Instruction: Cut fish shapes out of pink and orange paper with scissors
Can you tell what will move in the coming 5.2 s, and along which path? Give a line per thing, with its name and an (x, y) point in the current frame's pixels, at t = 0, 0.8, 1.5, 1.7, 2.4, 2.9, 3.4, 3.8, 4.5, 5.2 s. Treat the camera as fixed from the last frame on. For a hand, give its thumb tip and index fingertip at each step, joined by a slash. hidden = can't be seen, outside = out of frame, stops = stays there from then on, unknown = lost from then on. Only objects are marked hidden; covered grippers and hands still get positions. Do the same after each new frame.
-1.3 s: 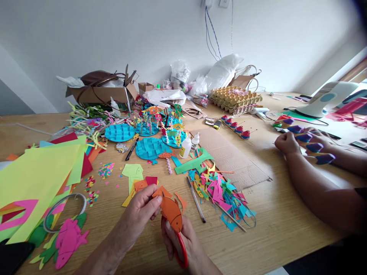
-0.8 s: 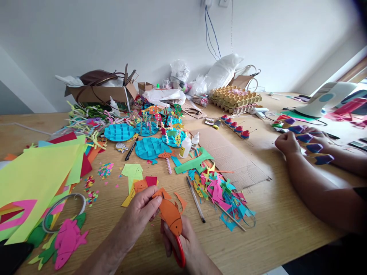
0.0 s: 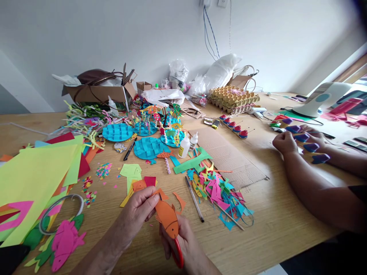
orange paper fish cutout: (166, 215) (160, 223) (148, 231) (149, 233) (135, 242) (126, 248) (143, 191) (126, 195) stops
red-handled scissors: (177, 243) (174, 239) (167, 233) (167, 233) (168, 238) (170, 242) (172, 213) (155, 218) (155, 221) (159, 222)
left hand: (162, 196)/(154, 210) (160, 198)/(152, 211) (155, 205)/(148, 211) (155, 205)/(146, 212) (148, 217)/(136, 218) (141, 222)/(132, 220) (135, 232)/(154, 203) (146, 191)/(145, 195) (145, 188)/(146, 196) (147, 190)/(147, 193)
right hand: (165, 222)/(150, 232) (162, 222)/(151, 238) (158, 225)/(165, 244) (159, 227)/(166, 245) (159, 237)/(175, 250) (161, 240)/(178, 253) (165, 206)/(165, 229) (148, 212)/(150, 230) (146, 215)/(148, 235) (149, 217)/(150, 234)

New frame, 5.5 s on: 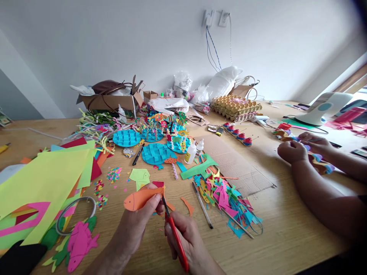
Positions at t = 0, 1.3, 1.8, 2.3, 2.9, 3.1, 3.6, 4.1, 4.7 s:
orange paper fish cutout: (142, 199) (144, 195) (146, 194) (147, 194) (148, 211) (150, 214) (160, 216) (170, 218) (172, 220)
red-handled scissors: (173, 226) (174, 229) (174, 229) (176, 228) (178, 229) (179, 228) (182, 226) (185, 227) (186, 229)
left hand: (163, 194)/(162, 196) (160, 197)/(162, 203) (161, 197)/(163, 201) (154, 190)/(158, 192) (157, 200)/(159, 208) (161, 198)/(158, 207) (170, 195)/(163, 204) (176, 197)/(167, 207) (177, 196)/(173, 206)
right hand: (165, 222)/(165, 240) (165, 225)/(178, 243) (166, 223)/(179, 239) (168, 221)/(181, 236) (170, 225)/(184, 237) (170, 225)/(184, 238) (174, 219)/(181, 240) (177, 219)/(179, 237) (177, 218)/(174, 236)

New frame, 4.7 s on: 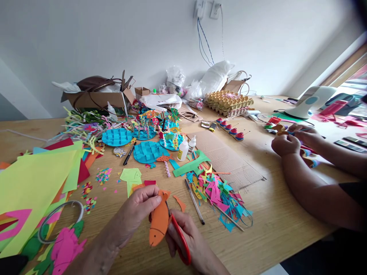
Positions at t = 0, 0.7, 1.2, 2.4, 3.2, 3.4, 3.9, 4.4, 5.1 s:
orange paper fish cutout: (159, 221) (163, 219) (161, 220) (151, 225) (146, 228) (143, 229) (131, 231) (153, 198) (149, 201)
red-handled scissors: (175, 228) (176, 228) (176, 229) (173, 229) (174, 231) (174, 232) (169, 238) (178, 218) (177, 222)
left hand: (165, 196)/(161, 206) (164, 194)/(160, 206) (164, 193)/(157, 207) (162, 199)/(153, 209) (162, 203)/(151, 210) (161, 206)/(147, 211) (151, 215)/(139, 216) (152, 218)/(160, 215) (166, 193)/(166, 202)
right hand: (165, 219)/(163, 236) (168, 213)/(166, 236) (166, 216)/(166, 238) (166, 221)/(173, 242) (165, 224)/(175, 243) (164, 225)/(175, 245) (161, 233)/(178, 247) (173, 213)/(173, 233) (172, 217)/(172, 238)

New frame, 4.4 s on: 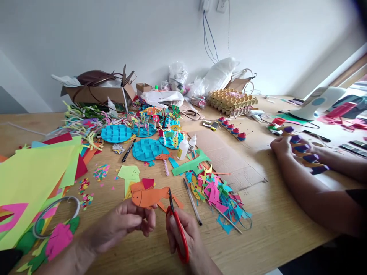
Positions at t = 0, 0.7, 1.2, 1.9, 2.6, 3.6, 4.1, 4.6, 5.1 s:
orange paper fish cutout: (150, 197) (144, 200) (144, 200) (141, 197) (112, 204) (80, 226) (67, 236) stops
red-handled scissors: (175, 219) (173, 223) (173, 223) (170, 226) (156, 264) (145, 257) (149, 253) stops
orange paper scrap strips: (178, 202) (178, 202) (178, 202) (178, 202) (178, 202) (178, 202) (171, 207) (158, 206) (172, 208)
left hand: (148, 218)/(156, 216) (163, 193)/(163, 202) (162, 194)/(163, 203) (160, 194)/(159, 202) (133, 206)/(126, 214) unknown
right hand: (170, 214)/(169, 234) (168, 218)/(168, 239) (166, 217)/(166, 236) (164, 221)/(170, 241) (166, 269)/(167, 270) (158, 255)/(154, 255) (168, 215)/(168, 210) (157, 210)/(154, 211) (182, 209)/(180, 212)

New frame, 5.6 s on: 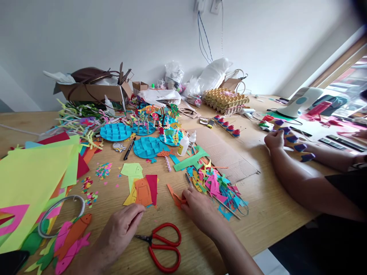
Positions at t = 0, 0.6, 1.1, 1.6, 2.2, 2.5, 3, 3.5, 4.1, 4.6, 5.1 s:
red-handled scissors: (159, 244) (159, 244) (159, 244) (159, 244) (159, 244) (159, 244) (159, 244) (156, 241) (174, 173) (170, 159) (163, 194)
orange paper piece with fish outline: (143, 192) (143, 192) (143, 192) (142, 194) (139, 194) (131, 205) (128, 200) (120, 191) (139, 169) (140, 151) (128, 149)
orange paper scrap strips: (177, 199) (215, 185) (213, 180) stops
left hand: (140, 211)/(147, 214) (135, 206)/(140, 206) (125, 200)/(131, 197) (125, 200)/(132, 201) (120, 198)/(125, 193) (133, 201)/(137, 203) (137, 195)/(138, 188) (124, 188)/(124, 187) (144, 167)/(149, 166) (150, 164)/(154, 166) (146, 160)/(149, 165)
right hand: (186, 203)/(183, 202) (219, 182)/(217, 181) (158, 203)/(152, 189) (145, 195)/(144, 181) (146, 196)/(143, 183) (139, 204)/(134, 193) (153, 194)/(149, 190) (165, 237)/(160, 237) (155, 180)/(161, 175) (155, 163)/(163, 162) (147, 196)/(161, 204)

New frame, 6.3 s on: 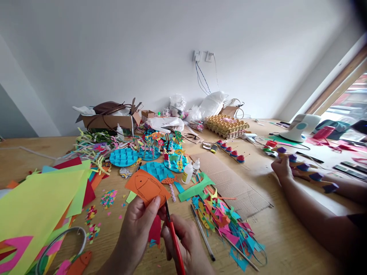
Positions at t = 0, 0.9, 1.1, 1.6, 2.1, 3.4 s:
red-handled scissors: (172, 231) (177, 233) (177, 232) (178, 235) (181, 239) (180, 241)
orange paper piece with fish outline: (148, 189) (151, 191) (152, 190) (154, 190) (157, 190) (161, 198)
left hand: (159, 198)/(162, 201) (162, 198)/(164, 205) (163, 199)/(166, 204) (165, 200)/(168, 206) (168, 203)/(170, 210) (168, 210)/(171, 219)
right hand: (159, 227)/(168, 245) (168, 228)/(167, 249) (168, 227)/(167, 249) (169, 231)/(170, 252) (170, 236)/(175, 256) (166, 241)/(182, 258)

